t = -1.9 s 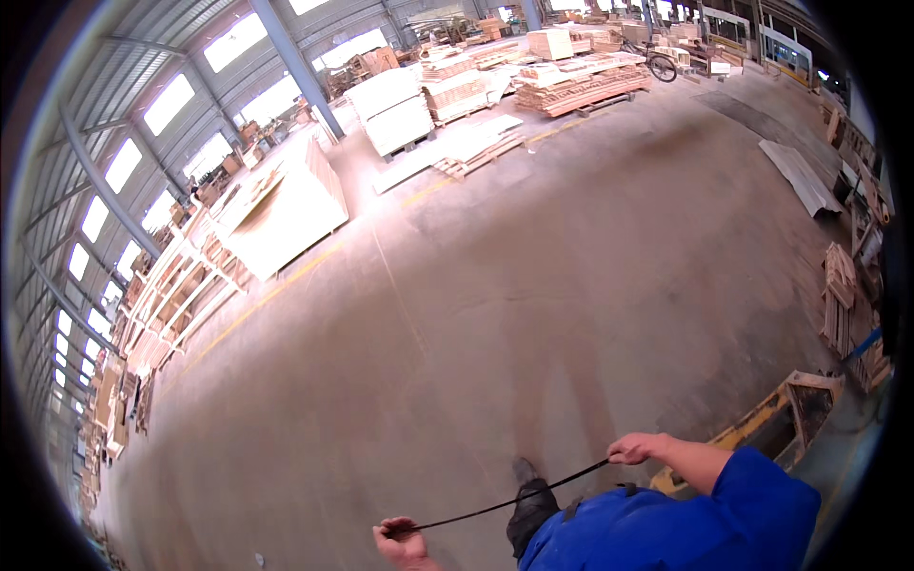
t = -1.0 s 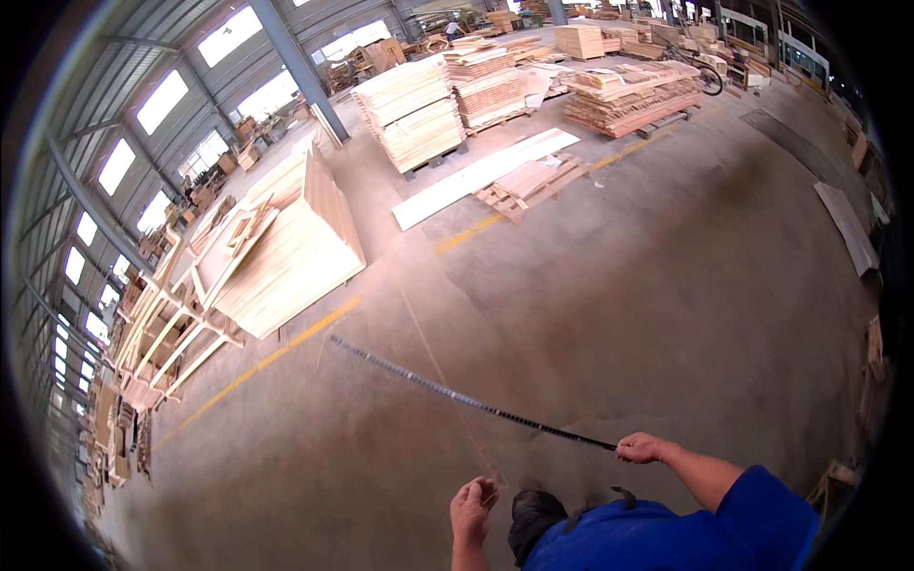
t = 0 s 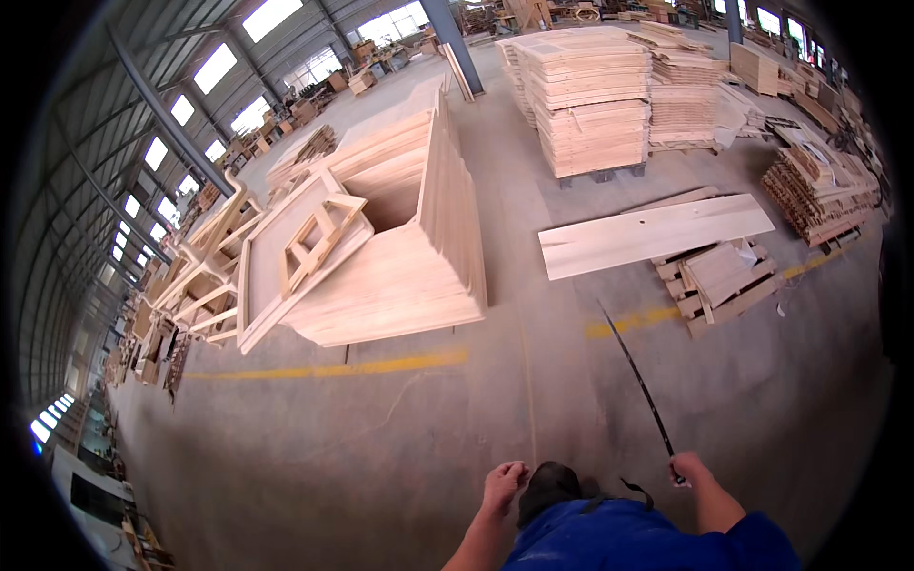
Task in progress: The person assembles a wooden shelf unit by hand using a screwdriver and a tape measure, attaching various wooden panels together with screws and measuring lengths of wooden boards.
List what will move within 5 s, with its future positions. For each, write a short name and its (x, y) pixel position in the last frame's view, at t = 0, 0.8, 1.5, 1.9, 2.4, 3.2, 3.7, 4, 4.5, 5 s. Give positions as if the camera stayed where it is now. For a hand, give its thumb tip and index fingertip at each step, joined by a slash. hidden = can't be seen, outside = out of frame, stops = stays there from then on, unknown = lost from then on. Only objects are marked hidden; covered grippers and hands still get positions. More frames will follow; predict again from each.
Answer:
black tape measure: (680, 474) (636, 342) (616, 293) (615, 286) (613, 279) (611, 278) (598, 279) (589, 413) (509, 455) (522, 539)
left hand: (523, 462)/(528, 464) (530, 275)/(529, 282) (545, 275)/(545, 271) (542, 275)/(542, 272) (542, 273)/(544, 271) (542, 274)/(543, 271) (560, 279)/(560, 278) (561, 249)/(560, 250) (590, 298)/(585, 297) (677, 439)/(674, 438)
right hand: (676, 463)/(673, 469) (635, 336)/(634, 341) (616, 289)/(616, 296) (614, 282)/(615, 288) (614, 277)/(613, 282) (609, 275)/(609, 282) (596, 276)/(595, 285) (591, 406)/(590, 411) (527, 457)/(513, 458) (526, 546)/(515, 531)

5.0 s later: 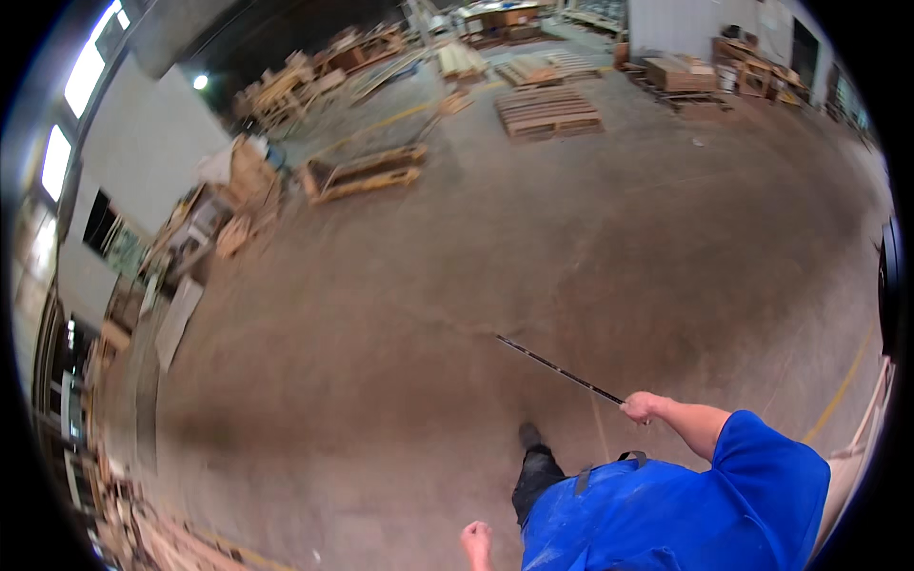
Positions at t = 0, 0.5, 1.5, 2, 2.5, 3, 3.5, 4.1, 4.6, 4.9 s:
black tape measure: (631, 408) (662, 362) (556, 160) (477, 83) (482, 92) (402, 71) (384, 65) (378, 59) stops
left hand: (486, 519)/(488, 519) (459, 294)/(455, 298) (430, 160)/(432, 162) (418, 142)/(419, 145) (410, 87)/(411, 89) (391, 67)/(393, 70) (386, 65)/(388, 67) (380, 60)/(382, 61) (376, 61)/(378, 61) (373, 58)/(375, 57)
right hand: (626, 403)/(639, 415) (659, 357)/(660, 362) (551, 160)/(551, 162) (478, 81)/(478, 85) (477, 93)/(479, 94) (402, 70)/(401, 73) (384, 61)/(384, 64) (377, 55)/(376, 57) (372, 55)/(372, 57) (370, 54)/(371, 55)

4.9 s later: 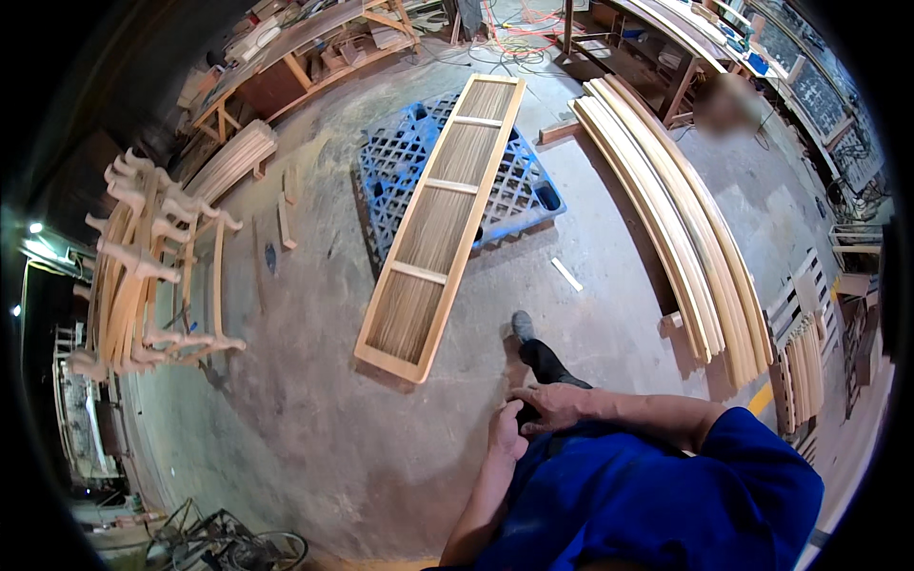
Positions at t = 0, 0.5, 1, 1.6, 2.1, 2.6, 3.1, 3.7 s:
black tape measure: (526, 415) (430, 305) hidden hidden hidden hidden hidden hidden
long wood-framed panel with crossbars: (448, 200) (448, 200) (448, 200) (452, 186) (451, 179) (447, 157) (462, 146) (490, 132)
left hand: (524, 402)/(533, 393) (428, 297)/(431, 296) (405, 287)/(405, 288) (403, 255)/(401, 252) (399, 247)/(402, 249) (374, 226)/(371, 232) (338, 217)/(333, 218) (324, 188)/(324, 181)
right hand: (530, 430)/(516, 397) (467, 295)/(466, 284) (488, 248)/(494, 255) (485, 211)/(491, 215) (487, 211)/(491, 214) (484, 206)/(486, 209) (484, 209)/(489, 214) (531, 201)/(514, 208)

